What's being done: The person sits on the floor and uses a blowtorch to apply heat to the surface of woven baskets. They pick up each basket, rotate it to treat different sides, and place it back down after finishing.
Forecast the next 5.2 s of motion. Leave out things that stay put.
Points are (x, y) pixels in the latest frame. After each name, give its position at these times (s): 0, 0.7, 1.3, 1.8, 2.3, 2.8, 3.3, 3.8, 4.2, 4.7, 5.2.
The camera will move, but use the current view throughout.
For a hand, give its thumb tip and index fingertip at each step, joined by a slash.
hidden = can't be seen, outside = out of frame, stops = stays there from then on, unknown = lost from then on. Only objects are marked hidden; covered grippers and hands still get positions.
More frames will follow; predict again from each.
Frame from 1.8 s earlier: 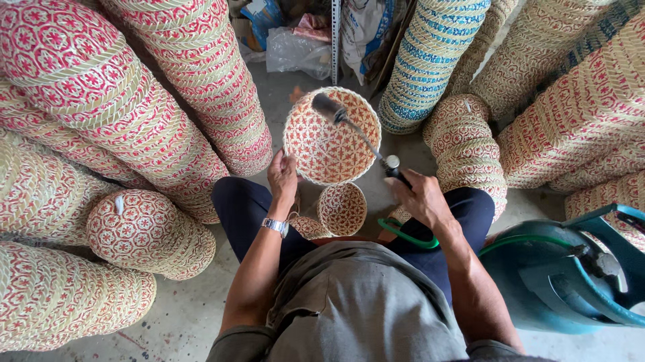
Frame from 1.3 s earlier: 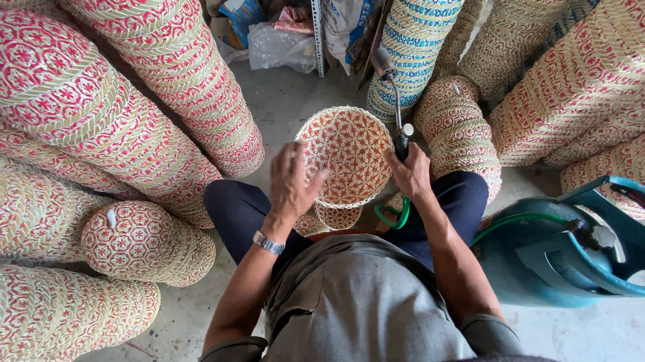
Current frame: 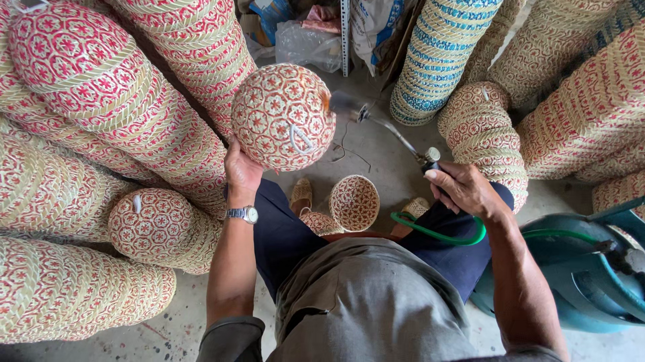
gas blowtorch with green hose: (408, 146) (406, 145) (377, 146) (393, 155) (394, 172) (382, 168) (385, 141) (379, 137) (433, 107) (421, 121) (421, 121)
red-patterned woven bowl basket: (283, 117) (274, 110) (295, 118) (275, 102) (281, 107) (295, 114) (301, 118) (295, 120) (191, 141) (146, 223) (151, 224)
left hand: (230, 137)/(243, 122) (222, 129)/(238, 114) (259, 126)/(267, 130) (231, 122)/(246, 106) (233, 116)/(240, 122) (250, 117)/(261, 111) (260, 113)/(271, 114) (258, 122)/(266, 130) (152, 190)/(146, 177) (116, 261)/(117, 255) (146, 228)/(99, 242)
right hand: (429, 176)/(438, 196) (428, 178)/(435, 198) (402, 167)/(418, 184) (417, 184)/(430, 203) (424, 190)/(437, 208) (413, 185)/(427, 199) (421, 167)/(435, 182) (415, 160)/(429, 174) (447, 145)/(446, 162) (442, 155)/(443, 167) (444, 155)/(451, 173)

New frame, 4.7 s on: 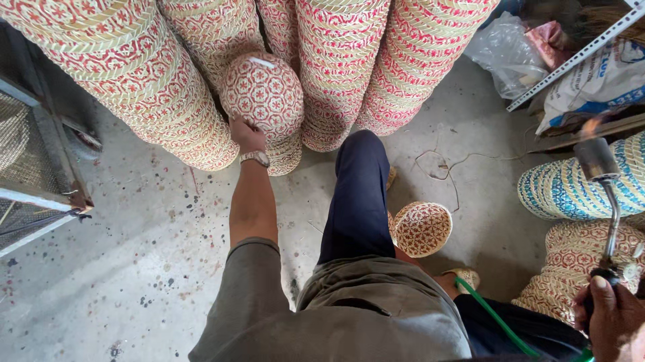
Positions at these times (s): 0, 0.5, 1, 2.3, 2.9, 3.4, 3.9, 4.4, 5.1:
gas blowtorch with green hose: (613, 229) (607, 226) (616, 229) (595, 256) (597, 251) (554, 253) (576, 261) (555, 224) (521, 227)
red-patterned woven bowl basket: (421, 228) (421, 228) (421, 228) (425, 206) (469, 178) (485, 114) (489, 127) (491, 165) (480, 175)
left hand: (233, 111)/(234, 107) (275, 106)/(237, 90) (332, 110)/(307, 85) (420, 213)/(415, 208) (435, 184)/(441, 155) (445, 148)/(431, 117) (434, 145)/(434, 106) (439, 162)/(453, 130) (432, 170)/(447, 139)
right hand: (599, 278)/(584, 287) (597, 278)/(582, 297) (603, 274)/(585, 287) (570, 287)/(559, 291) (576, 283)/(557, 294) (540, 293)/(531, 311) (560, 298)/(539, 318) (546, 274)/(530, 293) (517, 272)/(514, 283)

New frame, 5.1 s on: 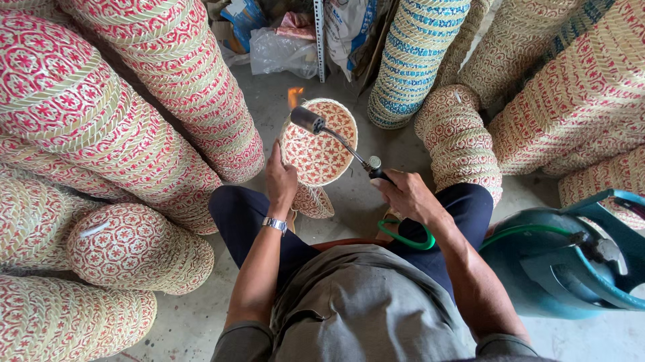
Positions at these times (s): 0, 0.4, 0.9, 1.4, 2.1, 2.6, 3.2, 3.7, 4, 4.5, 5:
gas blowtorch with green hose: (353, 152) (368, 147) (403, 127) (405, 104) (357, 163) (348, 169) (353, 172) (368, 157) (375, 165) (385, 151) (384, 152)
red-patterned woven bowl basket: (319, 142) (315, 145) (324, 133) (363, 162) (330, 143) (308, 132) (295, 122) (288, 124) (274, 112) (288, 125) (298, 143)
left hand: (288, 167)/(275, 140) (282, 168)/(270, 141) (312, 174)/(297, 160) (317, 151)/(299, 121) (298, 167)/(299, 156) (290, 168)/(282, 155) (288, 165)/(271, 152) (281, 166)/(268, 155) (267, 155)/(256, 147) (257, 151)/(251, 149) (258, 146)/(260, 146)
right hand: (377, 179)/(386, 187) (387, 185)/(394, 198) (385, 166)/(399, 175) (404, 150)/(417, 144) (380, 188)/(388, 189) (371, 191)/(382, 191) (378, 195)/(386, 195) (381, 194)/(388, 196) (392, 199)/(400, 209) (402, 182)/(410, 199) (402, 178)/(413, 199)

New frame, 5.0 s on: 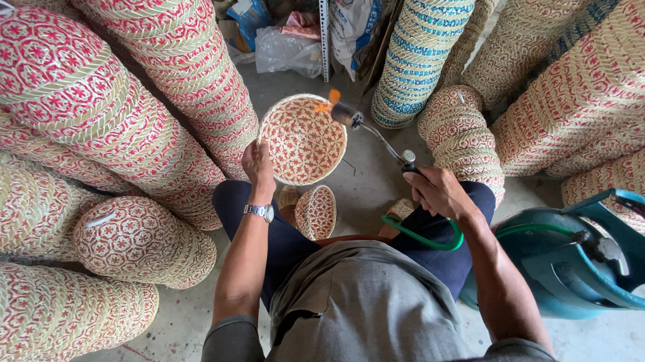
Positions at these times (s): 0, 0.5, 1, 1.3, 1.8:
gas blowtorch with green hose: (389, 147) (394, 166) (415, 155) (414, 157) (401, 144)
red-patterned woven bowl basket: (302, 139) (292, 122) (292, 117) (299, 128) (305, 119)
left hand: (263, 141)/(265, 141) (250, 114)/(251, 110) (262, 89)/(255, 78) (283, 84)/(281, 67) (290, 111)/(287, 95)
right hand: (406, 173)/(416, 194) (411, 185)/(419, 207) (436, 180)/(438, 202) (440, 183)/(440, 203) (425, 170)/(429, 192)

